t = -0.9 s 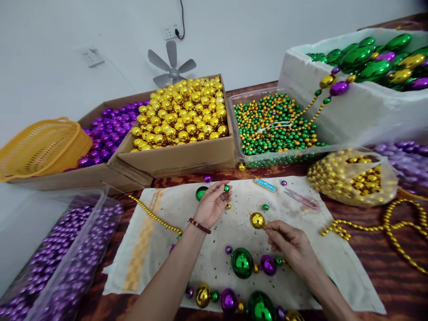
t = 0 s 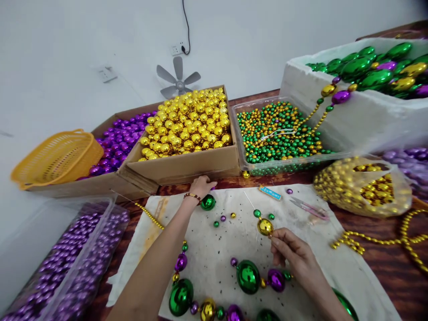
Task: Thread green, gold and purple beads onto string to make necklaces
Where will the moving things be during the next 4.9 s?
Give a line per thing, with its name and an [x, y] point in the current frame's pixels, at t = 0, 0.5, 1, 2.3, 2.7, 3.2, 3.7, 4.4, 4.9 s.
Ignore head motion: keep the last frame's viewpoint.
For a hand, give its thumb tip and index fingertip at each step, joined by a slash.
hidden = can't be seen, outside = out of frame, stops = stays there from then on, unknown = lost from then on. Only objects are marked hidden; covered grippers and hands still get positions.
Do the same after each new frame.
large gold bead: [265, 226] [259, 230] [256, 234] [245, 232] [239, 227] [249, 231] [254, 233] [255, 235] [260, 233]
small green bead: [257, 213] [251, 216] [247, 221] [237, 218] [232, 213] [242, 219] [246, 222] [246, 224] [251, 222]
large purple bead: [213, 186] [220, 191] [223, 190] [220, 200] [222, 205] [233, 211] [236, 213] [236, 215] [242, 213]
long threading needle: [250, 202] [244, 206] [238, 209] [230, 211] [244, 236] [225, 201] [229, 204] [228, 205] [233, 204]
left hand: [219, 183]/[214, 184] [216, 189]/[220, 181] [218, 191]/[222, 183] [214, 201]/[217, 188] [218, 205]/[221, 194] [217, 212]/[222, 204] [217, 226]/[219, 219] [216, 216]/[217, 215] [219, 220]/[224, 217]
right hand: [274, 238]/[274, 246] [269, 242]/[267, 248] [268, 245]/[267, 254] [254, 240]/[254, 249] [248, 240]/[246, 241] [257, 237]/[259, 245] [261, 239]/[263, 248] [263, 241]/[265, 250] [268, 240]/[269, 250]

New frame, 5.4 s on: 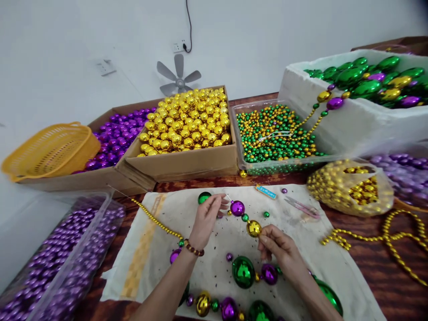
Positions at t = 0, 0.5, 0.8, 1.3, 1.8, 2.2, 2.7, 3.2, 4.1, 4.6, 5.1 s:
large gold bead: [253, 228] [243, 222] [240, 228] [238, 235] [229, 243] [222, 250] [221, 262] stops
small green bead: [245, 218] [240, 208] hidden hidden hidden hidden [213, 253] stops
large purple bead: [237, 209] [242, 201] [258, 219] [244, 225] [229, 249] [220, 240] [215, 248] [206, 245] stops
small gold bead: [229, 212] [229, 212] [229, 212] [229, 212] [229, 212] [229, 212] [229, 212] [229, 212] [216, 206] [205, 206] [206, 206]
long threading needle: [229, 199] [239, 185] [261, 191] [268, 188] [264, 186] [282, 169] [267, 172] [270, 182] [244, 206] [230, 224] [228, 225]
left hand: [223, 199]/[227, 196] [242, 186]/[244, 190] [264, 201]/[261, 204] [252, 213]/[251, 218] [240, 231]/[239, 232] [231, 232]/[231, 232] [216, 234]/[217, 237] [202, 232]/[204, 235] [215, 206]/[217, 202] [203, 206]/[205, 201] [205, 207]/[205, 198]
right hand: [263, 234]/[262, 243] [253, 225]/[252, 227] [262, 192]/[260, 196] [257, 202]/[255, 204] [256, 206]/[254, 214] [282, 192]/[280, 196] [268, 193]/[263, 196] [270, 204]/[265, 203] [253, 229]/[249, 229] [246, 238]/[241, 239] [243, 237]/[239, 241]

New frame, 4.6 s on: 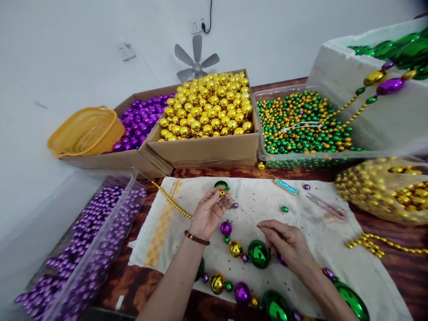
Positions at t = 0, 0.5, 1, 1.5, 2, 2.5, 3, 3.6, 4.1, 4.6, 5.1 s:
small gold bead: [222, 193] [223, 193] [245, 207] [263, 227] hidden hidden hidden hidden hidden [263, 230] [261, 229]
large green bead: [221, 186] [221, 186] [221, 186] [221, 186] [220, 184] [217, 178] [218, 178] [231, 190] [245, 198] [259, 203] [252, 201]
small purple bead: [235, 205] [235, 205] [235, 205] [235, 205] [235, 205] [235, 205] [235, 205] [235, 205] [235, 205] [235, 205] [228, 188]
long threading needle: [246, 213] [244, 214] [245, 201] [265, 193] [254, 188] [247, 216] [245, 213] [246, 213] [235, 180] [248, 181] [238, 179]
left hand: [220, 193]/[222, 189] [223, 194]/[223, 185] [246, 198]/[253, 196] [216, 187]/[213, 176] [223, 184]/[223, 174] [208, 170]/[216, 169] [210, 172]/[217, 168] [227, 189]/[227, 175] [242, 195]/[245, 185] [234, 199]/[237, 196] [226, 188]/[227, 185]
right hand: [263, 229]/[257, 229] [260, 227]/[255, 231] [254, 218]/[250, 212] [267, 207]/[264, 215] [263, 217]/[257, 215] [258, 230]/[250, 227] [256, 229]/[249, 227] [255, 225]/[248, 224] [256, 219]/[249, 215] [266, 217]/[263, 220] [262, 216]/[258, 217]

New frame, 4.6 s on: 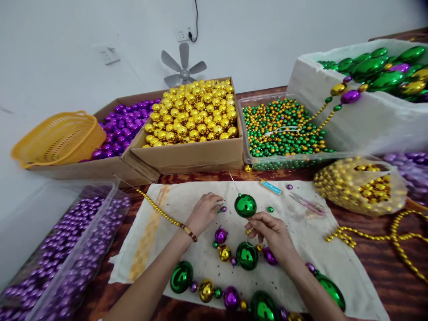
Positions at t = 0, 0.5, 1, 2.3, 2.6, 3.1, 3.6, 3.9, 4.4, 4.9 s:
small gold bead: [248, 232] [248, 232] [248, 232] [198, 251] stops
large green bead: [245, 206] [239, 205] [237, 214] [242, 208] [235, 211] [224, 217] [208, 232] [206, 237] stops
small purple bead: [223, 209] [215, 193] [206, 186] hidden hidden hidden hidden hidden hidden hidden
long threading needle: [235, 185] [225, 184] [225, 202] [256, 185] [273, 177] [277, 165] [282, 166] [271, 178] [264, 184] [265, 197]
left hand: [222, 203]/[226, 200] [213, 192]/[215, 190] [204, 188]/[209, 183] [253, 192]/[256, 198] [249, 198]/[254, 203] [239, 205]/[245, 210] [216, 215]/[219, 215] [212, 218]/[215, 221] [242, 189]/[244, 183] [253, 174]/[248, 168]
right hand: [252, 219]/[250, 223] [249, 219]/[245, 220] [249, 228]/[245, 230] [257, 182]/[255, 185] [269, 179]/[266, 181] [272, 181]/[269, 184] [277, 185]/[275, 187] [268, 193]/[266, 196] [262, 203]/[258, 206] [263, 210]/[260, 214]

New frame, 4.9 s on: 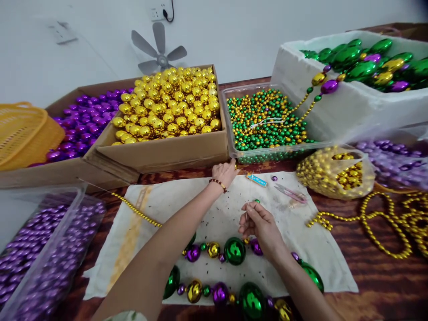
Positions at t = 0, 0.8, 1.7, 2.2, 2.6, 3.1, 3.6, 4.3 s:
large gold bead: [236, 168] [187, 218] [171, 199] [166, 195] [167, 195] [165, 195] [196, 209] [209, 209]
small green bead: [204, 209] [204, 209] [204, 209] [204, 209] [204, 209] [204, 209] [199, 203] [192, 193]
long threading needle: [249, 192] [219, 175] [203, 219] [203, 221] [201, 222] [201, 221] [192, 198] [205, 199]
left hand: [239, 169]/[233, 162] [206, 217]/[211, 213] [171, 197]/[173, 192] [162, 191]/[166, 187] [161, 191]/[165, 188] [160, 190]/[164, 188] [180, 198]/[194, 197] [188, 193]/[194, 192]
right hand: [248, 205]/[245, 210] [217, 192]/[218, 196] [209, 226]/[209, 227] [210, 229]/[210, 232] [209, 229]/[209, 235] [209, 228]/[210, 234] [208, 216]/[206, 220] [218, 217]/[217, 222]

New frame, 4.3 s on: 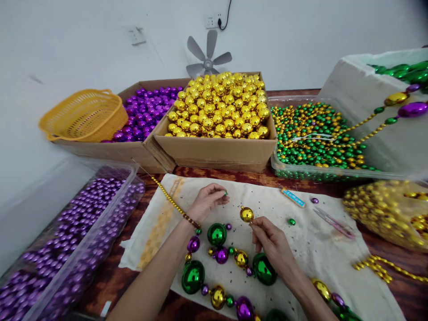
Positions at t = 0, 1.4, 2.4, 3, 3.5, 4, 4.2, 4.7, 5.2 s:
small purple bead: [229, 226] [229, 226] [229, 226] [229, 226] [229, 226] [229, 226] [229, 226] [193, 250] [196, 236]
large gold bead: [247, 214] [235, 205] hidden [203, 214] [196, 216] [196, 216] [196, 216] [191, 242] [170, 241]
small green bead: [225, 193] [228, 195] hidden [200, 207] [190, 212] [194, 205] [194, 208] [187, 238] [167, 235]
long threading needle: [241, 202] [219, 182] [257, 171] [244, 204] hidden hidden hidden hidden hidden
green, gold and purple bead necklace: [264, 268] [264, 268] [265, 269] [266, 271] [257, 271] [253, 266] [257, 275] [248, 313] [257, 291]
left hand: [226, 192]/[230, 193] [228, 187]/[234, 189] [232, 195]/[233, 201] [197, 191]/[202, 197] [194, 196]/[198, 199] unknown
right hand: [255, 225]/[251, 230] [243, 215]/[243, 213] [255, 172]/[252, 176] [253, 199]/[251, 199] [201, 195]/[202, 202] [201, 199]/[201, 207] [205, 195]/[203, 200] [192, 199]/[189, 206] [152, 193]/[153, 200]

